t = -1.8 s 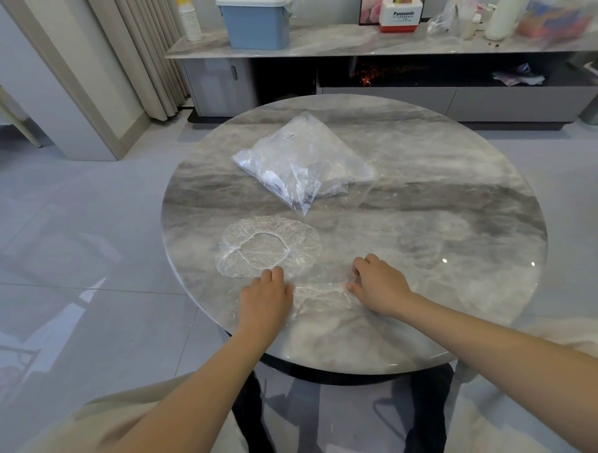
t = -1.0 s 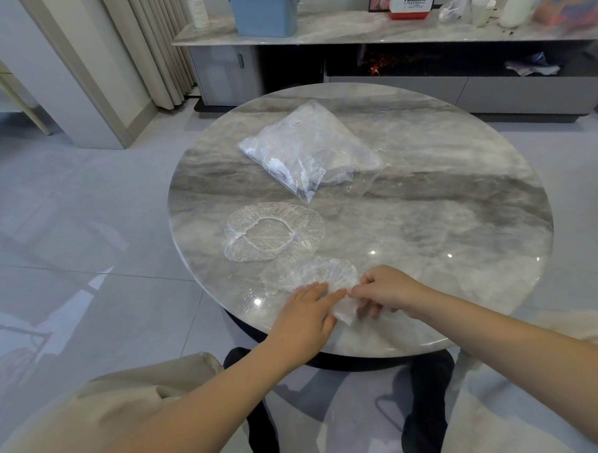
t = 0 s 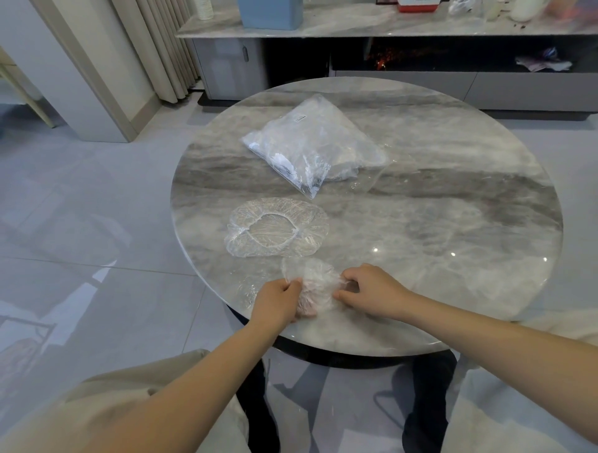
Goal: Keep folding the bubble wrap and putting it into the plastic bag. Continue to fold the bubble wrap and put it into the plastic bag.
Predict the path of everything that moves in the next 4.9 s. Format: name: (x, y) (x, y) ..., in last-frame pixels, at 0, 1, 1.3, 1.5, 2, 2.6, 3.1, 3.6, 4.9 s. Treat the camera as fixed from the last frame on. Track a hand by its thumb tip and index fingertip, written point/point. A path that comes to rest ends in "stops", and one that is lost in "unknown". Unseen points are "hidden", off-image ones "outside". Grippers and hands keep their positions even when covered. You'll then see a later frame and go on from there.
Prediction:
clear plastic shower cap: (316, 285) (318, 285) (325, 284) (324, 284) (323, 283) (333, 214) (354, 176) (341, 161) (345, 168)
left hand: (299, 276)/(301, 298) (313, 301)/(320, 297) (309, 279)/(309, 293) (306, 275)/(304, 288) (303, 278)/(296, 275) (312, 225)/(311, 226) (331, 173)/(321, 169) (315, 174)/(311, 175) (320, 194)/(313, 185)
right hand: (332, 292)/(353, 294) (326, 302)/(325, 286) (334, 284)/(346, 290) (329, 281)/(356, 286) (338, 275)/(361, 278) (341, 225)/(349, 204) (351, 183)/(356, 173) (334, 165)/(337, 147) (340, 177)/(350, 157)

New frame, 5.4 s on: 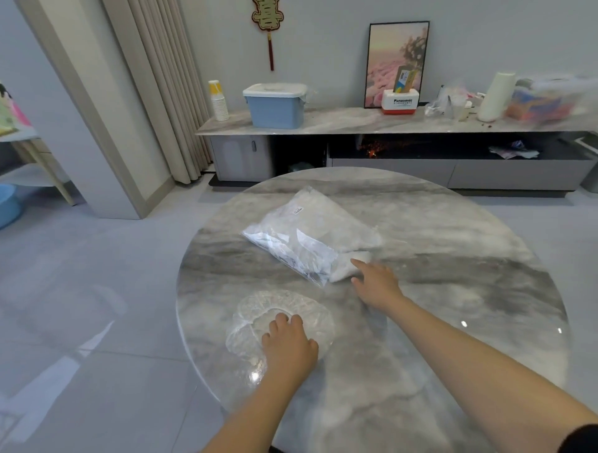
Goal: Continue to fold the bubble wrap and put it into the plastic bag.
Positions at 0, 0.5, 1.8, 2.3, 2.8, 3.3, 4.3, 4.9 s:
clear plastic shower cap: (278, 319) (301, 342) (321, 373) (322, 372) (323, 376) (328, 377) (330, 377) (323, 378)
left hand: (309, 334)/(299, 319) (339, 382)/(330, 351) (287, 353)/(289, 362) (283, 371)/(278, 357) (290, 379)/(293, 375) (332, 417)/(337, 378) (339, 396)/(314, 405) (303, 366)/(297, 392)
right hand: (354, 275)/(354, 256) (360, 346)/(345, 325) (343, 362)/(356, 375) (344, 349)/(356, 347) (332, 402)/(332, 389) (342, 404)/(342, 402) (346, 373)/(355, 388) (327, 366)/(347, 387)

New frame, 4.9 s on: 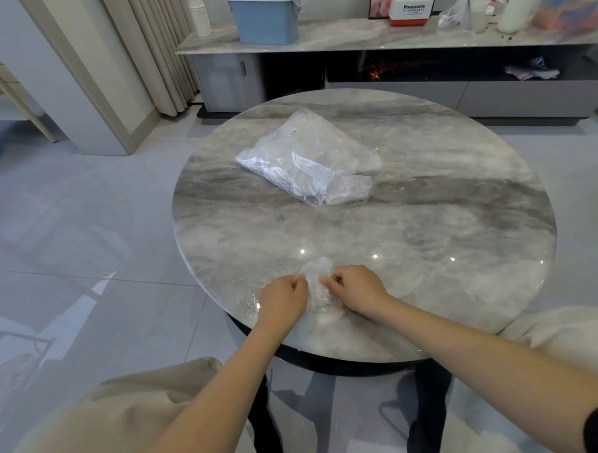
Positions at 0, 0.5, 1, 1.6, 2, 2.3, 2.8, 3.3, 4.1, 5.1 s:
clear plastic shower cap: (317, 283) (320, 283) (316, 282) (316, 278) (316, 285) (318, 286) (348, 211) (351, 186) hidden hidden
filled clear plastic bag: (308, 157) (308, 157) (308, 157) (308, 157) (308, 157) (308, 157) (308, 157) (309, 149) (294, 158) (292, 177)
left hand: (299, 276)/(293, 296) (303, 288)/(309, 281) (317, 295)/(315, 279) (306, 286)/(307, 284) (302, 279)/(296, 272) (306, 283)/(294, 285) (329, 218)/(332, 223) (342, 194)/(331, 185) (314, 229)/(314, 228) (280, 236)/(282, 235)
right hand: (321, 276)/(339, 292) (323, 277)/(337, 271) (330, 310)/(318, 282) (327, 280)/(332, 287) (324, 275)/(329, 264) (328, 271)/(332, 271) (352, 198)/(355, 181) (369, 184)/(366, 177) (319, 179)/(327, 158) (354, 197)/(351, 186)

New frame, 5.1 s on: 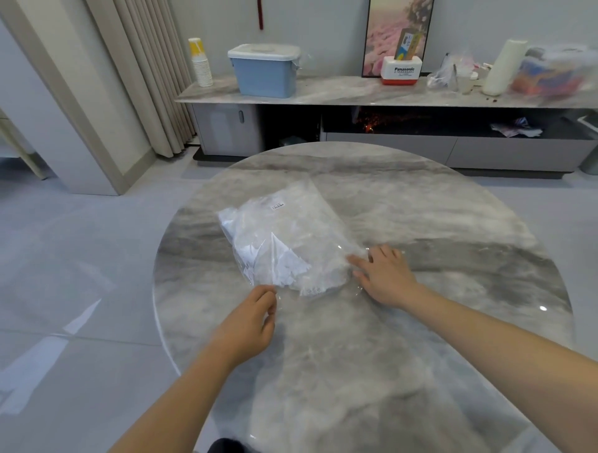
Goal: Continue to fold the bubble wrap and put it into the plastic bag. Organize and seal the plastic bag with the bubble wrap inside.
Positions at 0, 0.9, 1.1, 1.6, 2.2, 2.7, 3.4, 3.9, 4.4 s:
filled clear plastic bag: (287, 240) (269, 252) (268, 250) (292, 240) (299, 272) (298, 281) (304, 274) (335, 234) (332, 212)
left hand: (272, 313)/(274, 311) (224, 310)/(227, 315) (212, 300)/(215, 304) (195, 254)/(197, 259) (220, 290)/(225, 291) (233, 337)/(237, 335) (313, 347)/(307, 299) (322, 286)/(317, 245) (327, 259)/(331, 260)
right hand: (353, 266)/(350, 251) (344, 311)/(343, 288) (347, 285)/(344, 282) (374, 227)/(371, 230) (364, 263)/(366, 277) (354, 303)/(363, 307) (355, 294)/(370, 297) (359, 239)/(372, 247) (320, 202)/(317, 214)

